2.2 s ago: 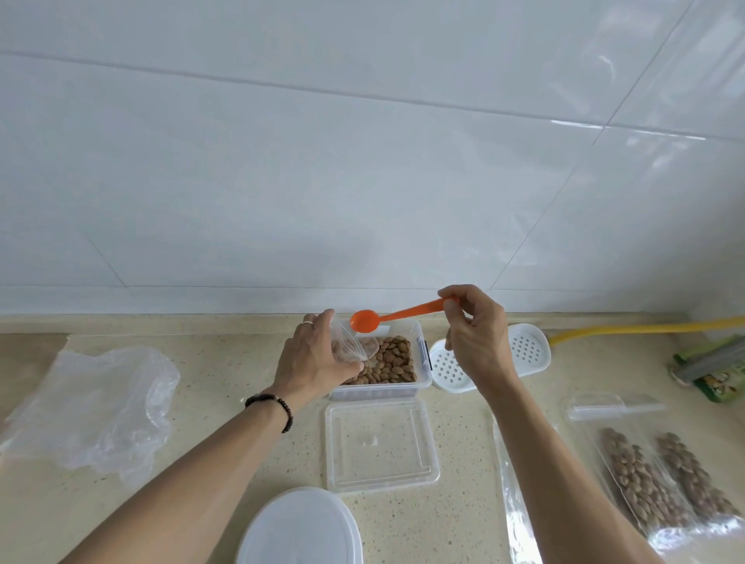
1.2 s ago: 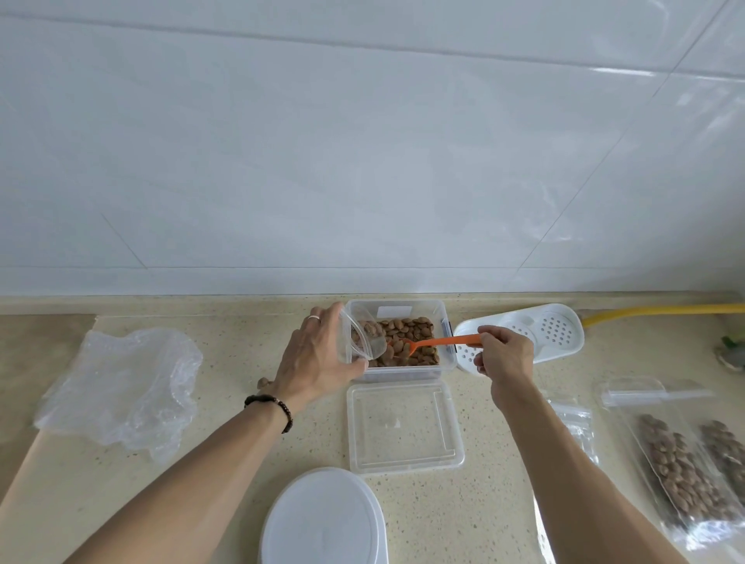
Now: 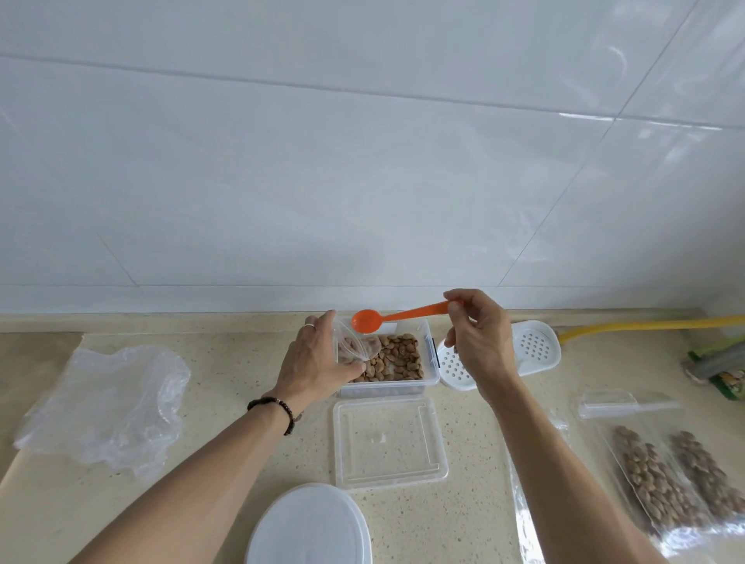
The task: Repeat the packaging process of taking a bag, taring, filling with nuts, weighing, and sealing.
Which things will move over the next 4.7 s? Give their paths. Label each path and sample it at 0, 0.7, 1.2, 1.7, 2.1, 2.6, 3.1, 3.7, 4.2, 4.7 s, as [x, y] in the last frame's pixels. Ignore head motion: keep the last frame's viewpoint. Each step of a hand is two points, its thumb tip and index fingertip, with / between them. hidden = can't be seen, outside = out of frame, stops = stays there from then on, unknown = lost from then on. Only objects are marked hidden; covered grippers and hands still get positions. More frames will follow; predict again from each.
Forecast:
orange plastic spoon: [409, 314] [399, 363] [429, 320] [395, 311] [442, 325] [525, 527] outside stops
clear zip bag: [354, 345] [338, 358] [348, 352] [345, 349] [363, 364] [441, 524] outside outside [324, 554] [317, 547]
left hand: [363, 361]/[333, 308] [346, 375]/[320, 320] [356, 366]/[331, 313] [367, 352]/[333, 300] [380, 385]/[349, 317] outside/[445, 464] outside outside/[412, 519] [321, 519]/[326, 519] [301, 504]/[325, 480]
right hand: [458, 302]/[445, 298] [440, 355]/[427, 350] [478, 321]/[470, 310] [444, 293]/[430, 294] [499, 339]/[493, 333] outside outside outside [402, 545]/[401, 535] [413, 523]/[426, 511]

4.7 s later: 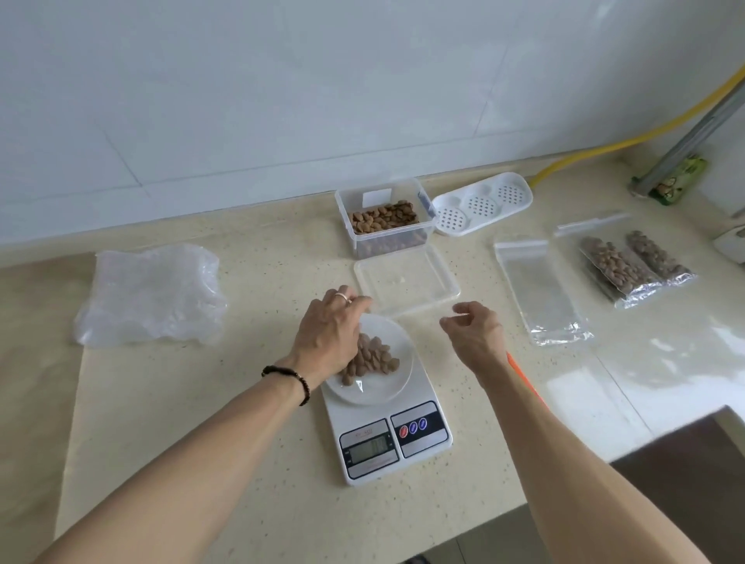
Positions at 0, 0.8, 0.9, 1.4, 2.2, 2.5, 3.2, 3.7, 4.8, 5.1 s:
clear zip bag: [372, 352] [364, 353] [364, 353] [364, 353] [364, 353] [398, 324] [411, 265] [419, 217] [590, 182] [610, 188]
left hand: [353, 322]/[366, 303] [355, 489]/[316, 430] [358, 496]/[317, 435] [372, 492]/[329, 428] [416, 323]/[402, 283] [411, 264]/[402, 252] [428, 197]/[424, 210] [432, 179]/[434, 191] [561, 123]/[560, 141] [558, 124]/[564, 127]
right hand: [444, 318]/[451, 312] [428, 422]/[436, 363] [432, 428]/[437, 371] [447, 429]/[455, 372] [451, 333]/[466, 306] [456, 294]/[448, 268] [442, 206]/[443, 220] [453, 183]/[463, 203] [597, 120]/[600, 131] [624, 204]/[634, 210]

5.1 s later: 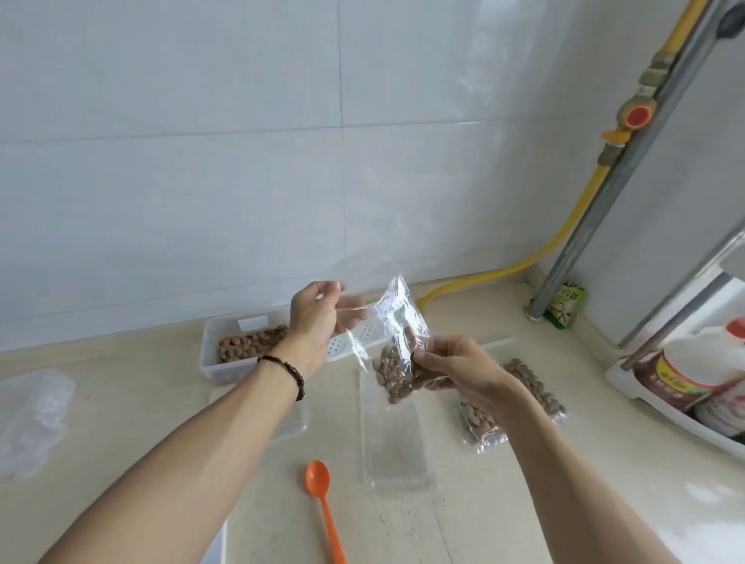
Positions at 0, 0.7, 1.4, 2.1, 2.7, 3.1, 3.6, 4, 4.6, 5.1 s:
clear zip bag: [391, 343] [529, 374] [519, 386] stops
clear zip bag: [393, 436] [393, 436] [393, 436] [393, 436] [396, 415] [377, 364] [216, 395] [164, 495] [151, 508] [151, 508]
left hand: [337, 286]/[345, 288] [531, 379]/[483, 338] [519, 395]/[507, 367] [390, 437]/[363, 385] [388, 408]/[368, 359] [358, 356]/[362, 345] [171, 436]/[179, 401] [94, 494]/[97, 456] outside/[69, 547] outside
right hand: [413, 357]/[416, 364] [566, 381]/[560, 370] [537, 383]/[533, 363] [388, 411]/[398, 370] [412, 372]/[406, 354] [408, 330]/[413, 314] [281, 384]/[278, 387] [222, 487]/[221, 492] [210, 532]/[230, 505] outside

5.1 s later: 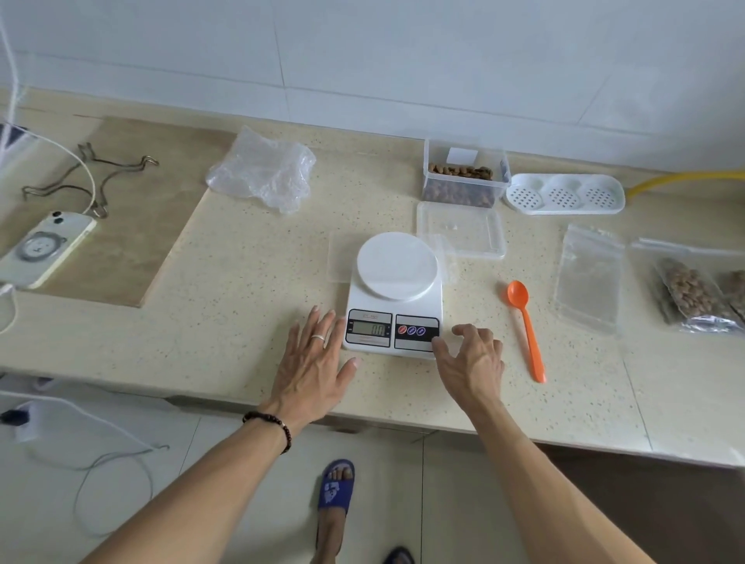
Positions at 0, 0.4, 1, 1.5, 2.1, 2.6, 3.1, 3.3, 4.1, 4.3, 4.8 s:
orange plastic spoon: [529, 330] [529, 330] [529, 330] [529, 330] [523, 283] [488, 238] [470, 184] [478, 172] [473, 169] [464, 169] [467, 174]
clear zip bag: [393, 259] [393, 259] [393, 259] [393, 259] [393, 259] [411, 254] [447, 217] [453, 206] [449, 207] [442, 210] [442, 213]
left hand: [354, 357]/[340, 315] [356, 354]/[342, 309] [356, 355]/[343, 312] [423, 319]/[408, 288] [449, 279]/[437, 226] [465, 276]/[451, 201] [474, 240]/[441, 170] [478, 223]/[445, 156] [469, 224]/[454, 185] [460, 229]/[444, 191] [454, 233]/[434, 192]
right hand: [437, 337]/[456, 330] [424, 328]/[451, 320] [423, 329]/[455, 322] [508, 326]/[521, 319] [524, 304]/[523, 303] [470, 240]/[469, 256] [455, 207]/[457, 204] [459, 188]/[461, 193] [457, 197]/[457, 198] [449, 198]/[448, 199] [452, 197]/[455, 198]

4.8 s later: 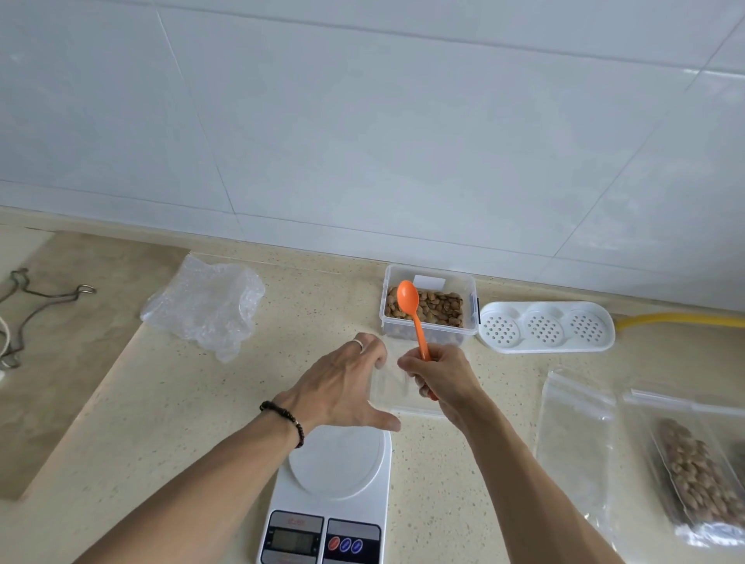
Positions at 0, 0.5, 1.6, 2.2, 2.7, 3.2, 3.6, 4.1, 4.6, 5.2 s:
orange plastic spoon: [420, 336] [464, 308] [439, 313] [454, 299] [464, 279] [445, 269] [450, 267] [455, 298] [437, 309] [468, 268]
clear zip bag: [390, 384] [391, 357] [370, 327] [384, 313] [409, 301] [408, 305] [408, 305] [370, 323] [369, 322] [395, 302]
left hand: [398, 425]/[378, 365] [398, 382]/[384, 328] [375, 346]/[365, 297] [386, 333]/[375, 286] [407, 316]/[399, 268] [411, 324]/[387, 264] [408, 325]/[387, 265] [378, 336]/[364, 284] [379, 336]/[362, 282] [398, 318]/[383, 272]
right hand: [401, 365]/[405, 368] [472, 321]/[468, 315] [461, 311]/[460, 307] [489, 303]/[487, 299] [499, 275]/[497, 271] [474, 260]/[470, 261] [478, 260]/[474, 258] [481, 297]/[475, 294] [467, 305]/[461, 303] [505, 270]/[501, 266]

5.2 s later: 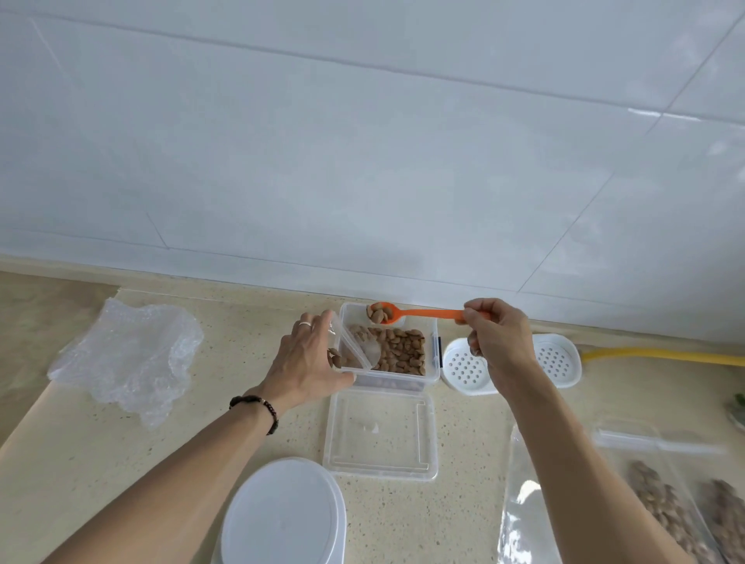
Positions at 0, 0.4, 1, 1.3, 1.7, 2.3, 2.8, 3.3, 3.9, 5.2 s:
orange plastic spoon: [428, 313] [402, 317] [428, 295] [437, 336] [390, 352] [424, 331] [414, 313] [411, 314] [436, 334] [419, 326]
clear zip bag: [352, 348] [367, 341] [362, 340] [335, 353] [315, 362] [341, 348] [374, 339] [366, 340] [340, 347] [356, 352]
left hand: [353, 370]/[337, 316] [369, 359]/[349, 299] [362, 361]/[342, 301] [339, 381]/[322, 325] [321, 389]/[308, 330] [342, 375]/[328, 323] [375, 356]/[352, 290] [369, 360]/[342, 296] [343, 375]/[324, 318] [363, 377]/[343, 315]
right hand: [468, 314]/[464, 310] [433, 303]/[428, 308] [463, 289]/[458, 288] [465, 335]/[455, 333] [417, 346]/[409, 345] [461, 338]/[458, 333] [445, 300]/[438, 306] [445, 302]/[437, 308] [461, 326]/[453, 328] [461, 319]/[456, 316]

